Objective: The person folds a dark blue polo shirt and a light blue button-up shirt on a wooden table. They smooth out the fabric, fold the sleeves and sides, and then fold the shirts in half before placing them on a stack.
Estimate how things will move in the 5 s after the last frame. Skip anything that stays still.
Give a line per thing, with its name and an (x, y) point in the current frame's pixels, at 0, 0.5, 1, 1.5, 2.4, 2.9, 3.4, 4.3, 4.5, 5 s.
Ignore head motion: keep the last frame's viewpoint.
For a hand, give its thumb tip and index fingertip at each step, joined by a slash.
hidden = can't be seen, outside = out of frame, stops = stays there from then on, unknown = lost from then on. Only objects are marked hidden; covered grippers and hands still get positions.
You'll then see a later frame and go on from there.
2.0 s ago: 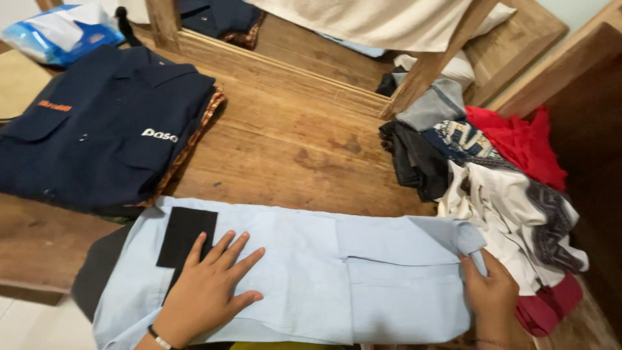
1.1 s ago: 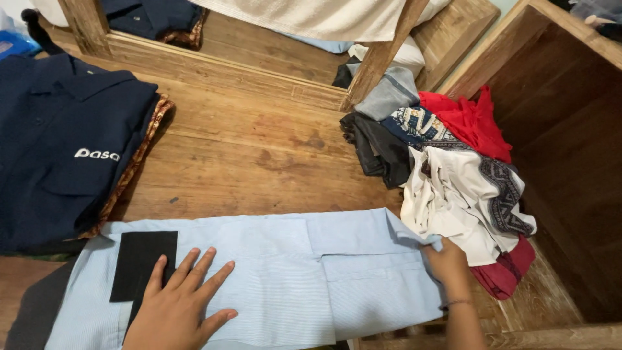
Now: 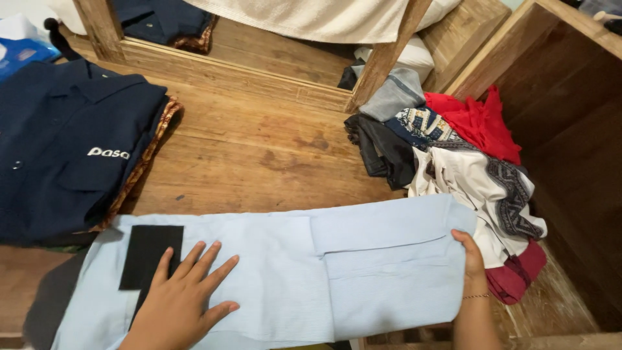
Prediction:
light blue button-up shirt with black collar: (277, 277) (328, 261) (309, 260) (253, 263) (256, 262) (255, 263) (258, 262) (261, 255) (251, 256) (253, 264)
left hand: (239, 303)/(233, 258) (277, 274)/(277, 234) (191, 185)/(214, 188) (194, 183)/(188, 176) (189, 221)/(193, 194) (181, 255)/(184, 216) (289, 217)/(289, 189) (286, 219)/(270, 191) (279, 217)/(270, 191) (253, 265)/(246, 229)
right hand: (456, 235)/(447, 228) (523, 217)/(509, 208) (395, 171)/(391, 168) (267, 205)/(252, 195) (292, 243)/(287, 213) (292, 244)/(288, 214) (292, 243)/(286, 211) (286, 260)/(278, 221) (269, 313)/(250, 264) (268, 314)/(251, 271)

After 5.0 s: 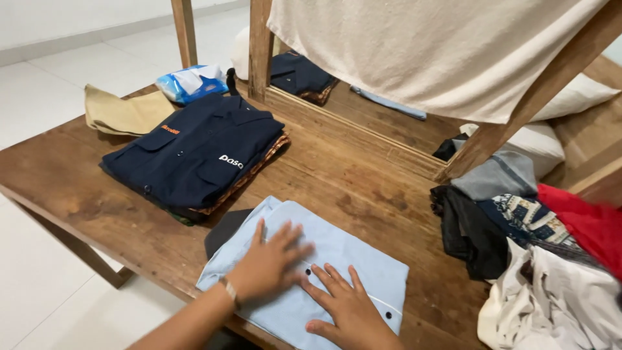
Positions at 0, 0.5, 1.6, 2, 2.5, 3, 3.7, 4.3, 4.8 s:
light blue button-up shirt with black collar: (306, 277) (306, 281) (388, 266) (475, 196) (323, 265) (335, 261) (333, 256) (333, 250) (330, 249)
left hand: (306, 278)/(311, 244) (296, 311)/(296, 262) (239, 270)/(254, 253) (239, 263)/(254, 252) (269, 287)/(276, 252) (295, 282)/(294, 258) (311, 216)/(306, 216) (301, 205)/(300, 210) (305, 210)/(312, 200)
right hand: (304, 327)/(302, 282) (365, 286)/(363, 265) (476, 268)/(466, 259) (473, 197)/(472, 183) (380, 211)/(381, 190) (351, 245)/(358, 227) (398, 209)/(394, 201) (370, 188)/(372, 187) (343, 227)/(352, 206)

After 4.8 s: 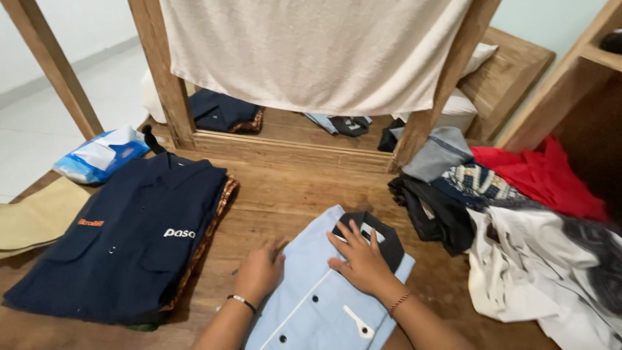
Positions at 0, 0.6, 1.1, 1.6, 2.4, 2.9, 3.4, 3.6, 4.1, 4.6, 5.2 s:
light blue button-up shirt with black collar: (321, 290) (325, 301) (324, 317) (318, 314) (316, 299) (315, 302) (314, 304) (311, 301) (318, 291) stops
left hand: (280, 259)/(283, 245) (318, 287)/(314, 256) (314, 343)/(305, 286) outside/(314, 335) outside/(318, 336) outside/(319, 337) outside/(318, 335) (310, 343)/(314, 331) (306, 341)/(309, 327) outside/(310, 334) outside/(303, 314)
right hand: (326, 263)/(326, 236) (312, 320)/(308, 286) (330, 314)/(322, 280) (328, 322)/(319, 287) (309, 321)/(307, 286) (284, 264)/(306, 231) (290, 279)/(302, 246) (300, 330)/(290, 296) (359, 297)/(355, 265) (348, 341)/(331, 300) outside/(310, 345)

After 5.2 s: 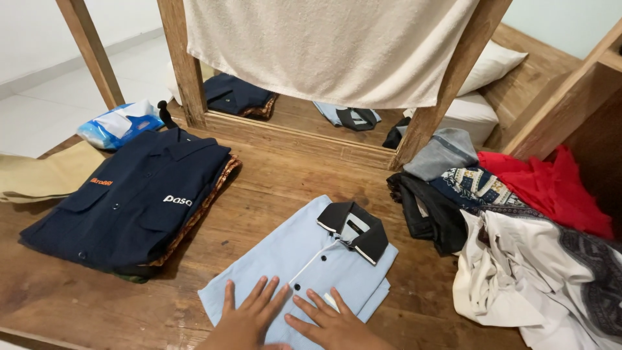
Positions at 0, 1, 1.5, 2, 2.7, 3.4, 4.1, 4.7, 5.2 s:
light blue button-up shirt with black collar: (301, 272) (323, 261) (314, 266) (303, 273) (298, 276) stops
left hand: (285, 339)/(286, 290) (329, 239)/(323, 215) (312, 248)/(310, 222) (313, 327)/(333, 307) outside/(352, 300) (323, 349)/(336, 328) outside/(323, 342) (300, 342)/(283, 287) (303, 300)/(297, 264)

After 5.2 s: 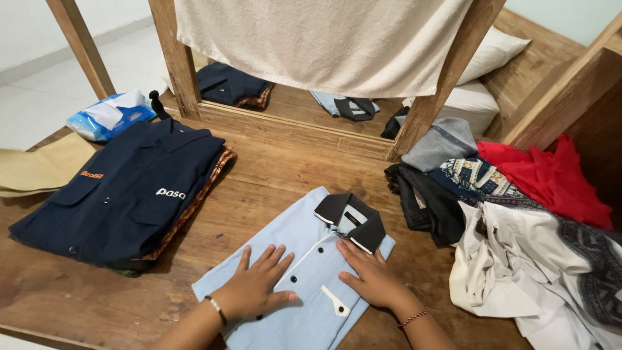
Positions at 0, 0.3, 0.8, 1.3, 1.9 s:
left hand: (297, 293)/(292, 256) (307, 277)/(302, 244) (319, 256)/(314, 223) (328, 239)/(322, 210) (312, 238)/(301, 209)

